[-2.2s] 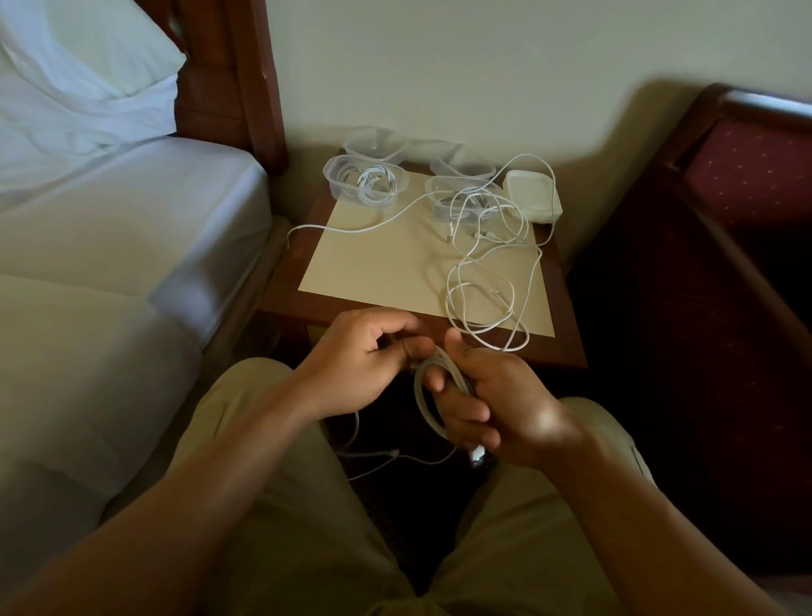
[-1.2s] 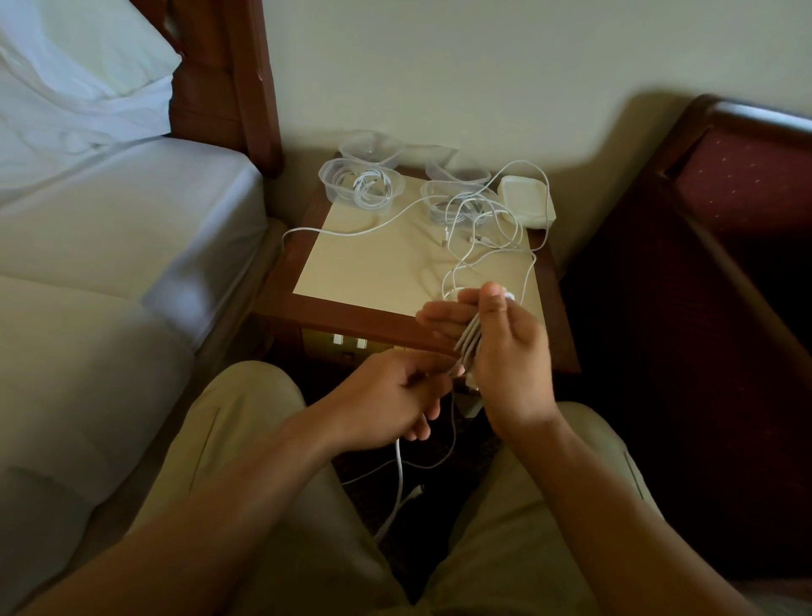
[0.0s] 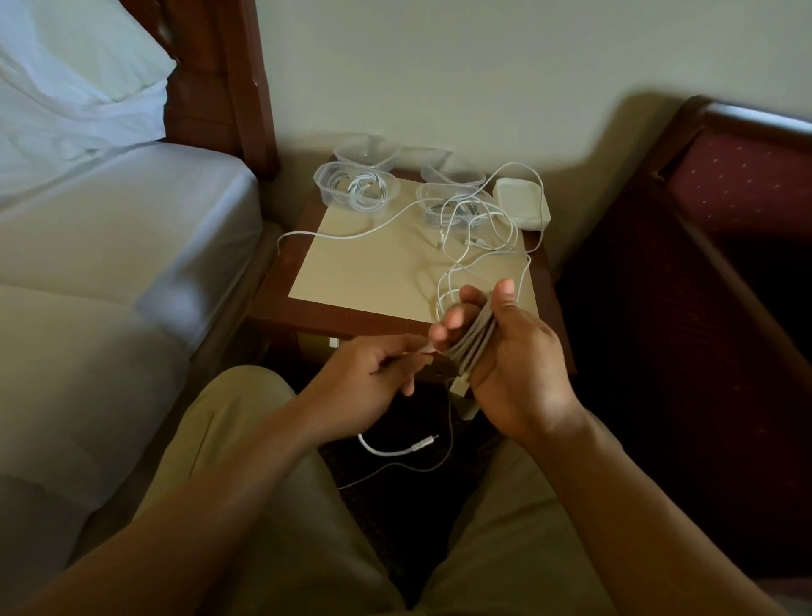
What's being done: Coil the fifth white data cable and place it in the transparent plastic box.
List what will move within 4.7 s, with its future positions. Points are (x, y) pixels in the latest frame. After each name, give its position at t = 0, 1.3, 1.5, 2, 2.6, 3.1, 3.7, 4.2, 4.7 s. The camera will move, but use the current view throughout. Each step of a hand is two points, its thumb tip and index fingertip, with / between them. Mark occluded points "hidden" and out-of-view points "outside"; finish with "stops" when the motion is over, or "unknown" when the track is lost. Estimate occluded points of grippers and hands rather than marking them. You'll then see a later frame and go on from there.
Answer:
white USB data cable: (469, 345) (442, 380) (447, 376) (425, 378) stops
left hand: (419, 351)/(441, 344) (419, 322)/(443, 346) (432, 320)/(440, 350) (422, 321)/(418, 341) (410, 323)/(389, 346) (408, 321)/(401, 352) (394, 337)/(415, 348) (388, 336)/(413, 343) (425, 354)/(432, 361)
right hand: (503, 277)/(451, 292) (465, 311)/(444, 370) (465, 310)/(448, 359) (450, 306)/(423, 377) (433, 323)/(408, 350) (445, 343)/(431, 371) (446, 345)/(432, 371) (439, 342)/(435, 376) (445, 346)/(439, 376)

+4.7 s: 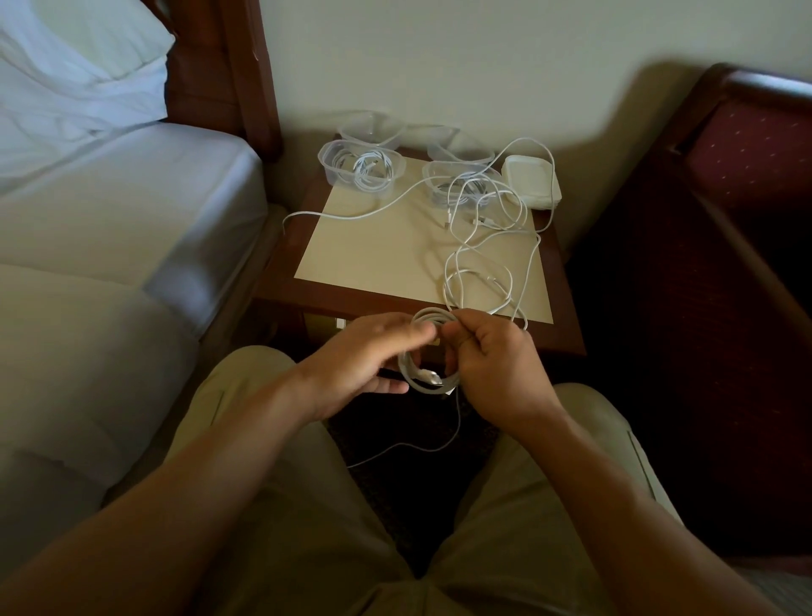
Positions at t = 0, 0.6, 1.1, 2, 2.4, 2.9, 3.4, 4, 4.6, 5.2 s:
white USB data cable: (431, 353) (438, 357) (427, 357) (421, 353) (426, 356) (429, 364) (421, 348) (415, 342) (404, 336) (411, 330)
left hand: (432, 333)/(439, 341) (417, 368)/(437, 344) (404, 364)/(431, 347) (408, 315)/(412, 326) (410, 312)/(426, 328) (421, 324)/(430, 341) (406, 307)/(419, 332) (398, 300)/(408, 328) (389, 298)/(396, 315) (394, 293)/(403, 299)
right hand: (452, 325)/(446, 355) (457, 326)/(451, 354) (445, 330)/(438, 350) (438, 338)/(433, 326) (426, 339)/(442, 324) (427, 348)/(435, 349) (420, 341)/(419, 352) (439, 336)/(436, 367) (426, 332)/(415, 354) (422, 330)/(411, 332)

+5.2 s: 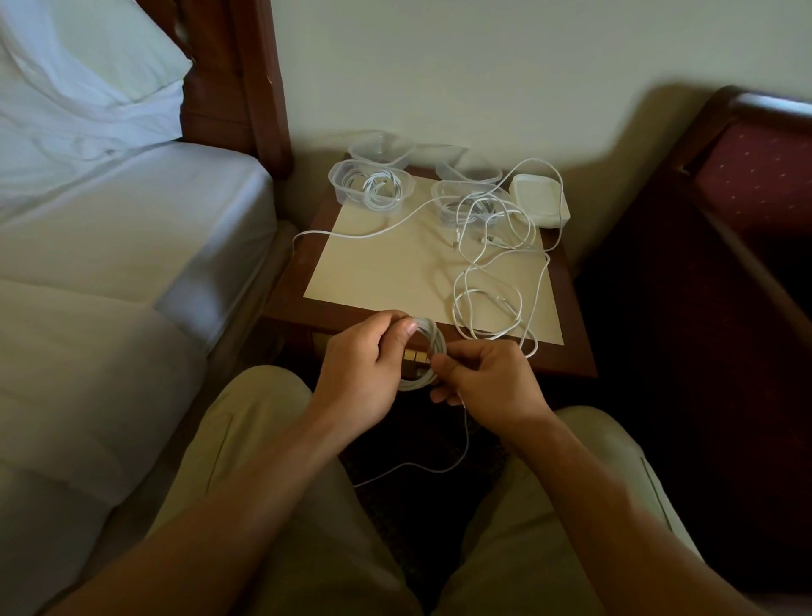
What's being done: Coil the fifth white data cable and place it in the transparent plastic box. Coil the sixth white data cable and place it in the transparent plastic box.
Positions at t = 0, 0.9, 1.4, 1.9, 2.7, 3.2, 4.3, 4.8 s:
white USB data cable: (422, 354) (429, 193) (399, 113) (379, 146) (379, 154) stops
white USB data cable: (495, 292) (495, 292) (495, 292) (495, 292) (495, 292) (495, 292) (509, 313) (530, 295)
left hand: (406, 317)/(414, 323) (396, 172)/(399, 194) (362, 131)/(363, 140) (344, 150)/(348, 150) (346, 148)/(346, 152) (357, 135)/(359, 124) (485, 323)/(497, 319) (501, 328)/(507, 308)
right hand: (433, 354)/(422, 356) (445, 188)/(443, 191) (406, 108)/(408, 112) (384, 137)/(386, 141) (383, 146)/(381, 154) (386, 130)/(385, 134) (528, 310)/(543, 316) (543, 271)/(537, 274)

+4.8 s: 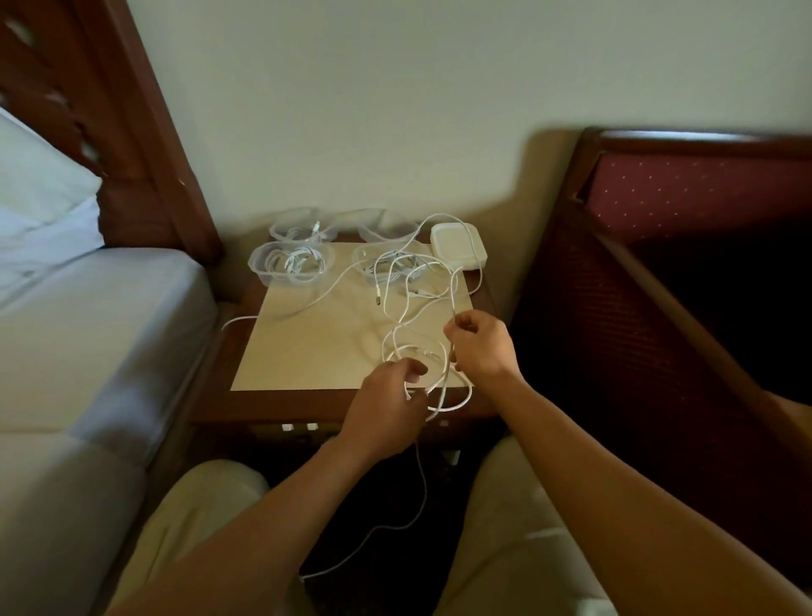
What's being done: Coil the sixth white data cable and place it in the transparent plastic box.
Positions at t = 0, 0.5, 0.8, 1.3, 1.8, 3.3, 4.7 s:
white USB data cable: (435, 356) (407, 336) (406, 362) (411, 373) (384, 365) (354, 376) (437, 445)
long thin white cable: (412, 276) (412, 276) (425, 282) (423, 296) (430, 318) (411, 331) (411, 331)
left hand: (420, 389)/(425, 367) (373, 342)/(363, 294) (393, 311)/(402, 291) (431, 320)/(427, 336) (406, 340)/(404, 356) (303, 333)/(314, 344) (399, 486)/(409, 506)
right hand: (451, 325)/(447, 328) (412, 351)/(391, 360) (407, 387)/(388, 394) (407, 395)/(384, 395) (424, 282)/(437, 283) (388, 389)/(394, 417) (409, 397)/(369, 402)

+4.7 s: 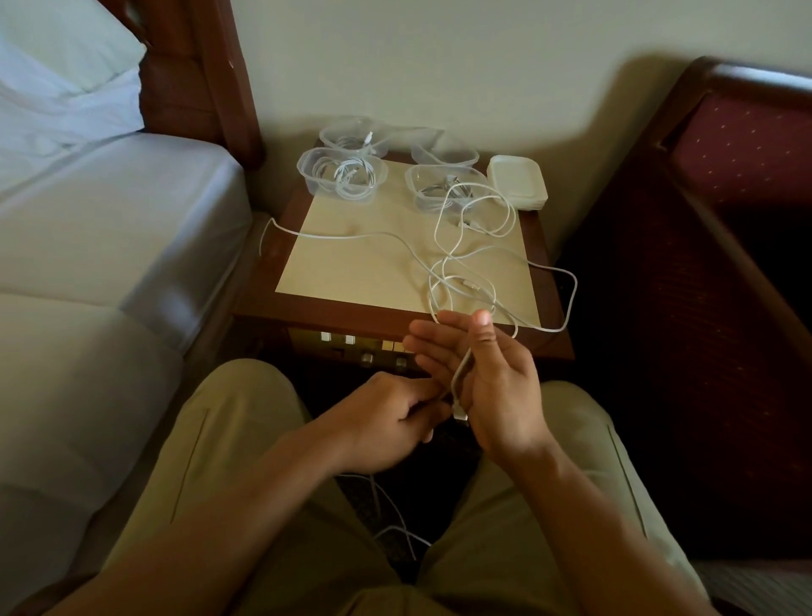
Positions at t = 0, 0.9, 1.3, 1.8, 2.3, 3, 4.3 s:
white USB data cable: (461, 381) (421, 395) (409, 394) (399, 409) (409, 416) (443, 367) (444, 355)
left hand: (451, 400)/(465, 419) (402, 337)/(419, 353) (396, 321)/(402, 347) (412, 324)/(432, 347) (418, 328)/(435, 351) (442, 402)/(418, 435) (437, 394)/(459, 395)
right hand: (482, 313)/(433, 316) (422, 320)/(411, 374) (418, 338)/(398, 358) (413, 338)/(413, 356) (416, 335)/(412, 363) (447, 306)/(418, 331) (451, 320)/(424, 336)

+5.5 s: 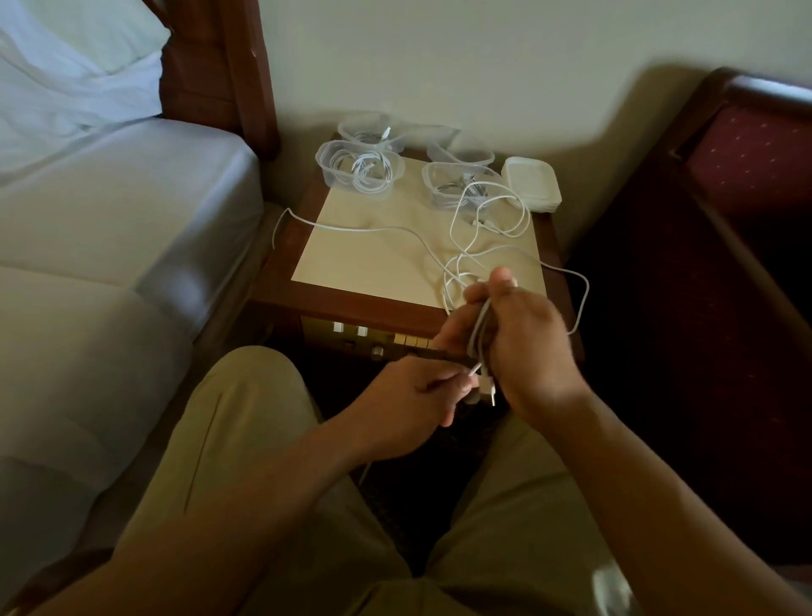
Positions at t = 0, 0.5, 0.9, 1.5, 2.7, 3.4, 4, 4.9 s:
white USB data cable: (480, 340) (463, 406) (441, 383) (438, 362) (477, 330) (432, 388) (472, 329) (437, 386)
left hand: (462, 376)/(474, 398) (439, 373)/(428, 375) (430, 322)/(433, 343) (426, 302)/(441, 352) (465, 370)/(481, 388) (426, 326)/(433, 338) (458, 363)/(472, 385) (427, 336)/(423, 352)
right hand: (498, 272)/(458, 301) (441, 350)/(439, 409) (450, 310)/(441, 355) (475, 284)/(469, 318) (503, 274)/(466, 299) (439, 314)/(426, 364) (485, 276)/(456, 300) (435, 318)/(421, 389)

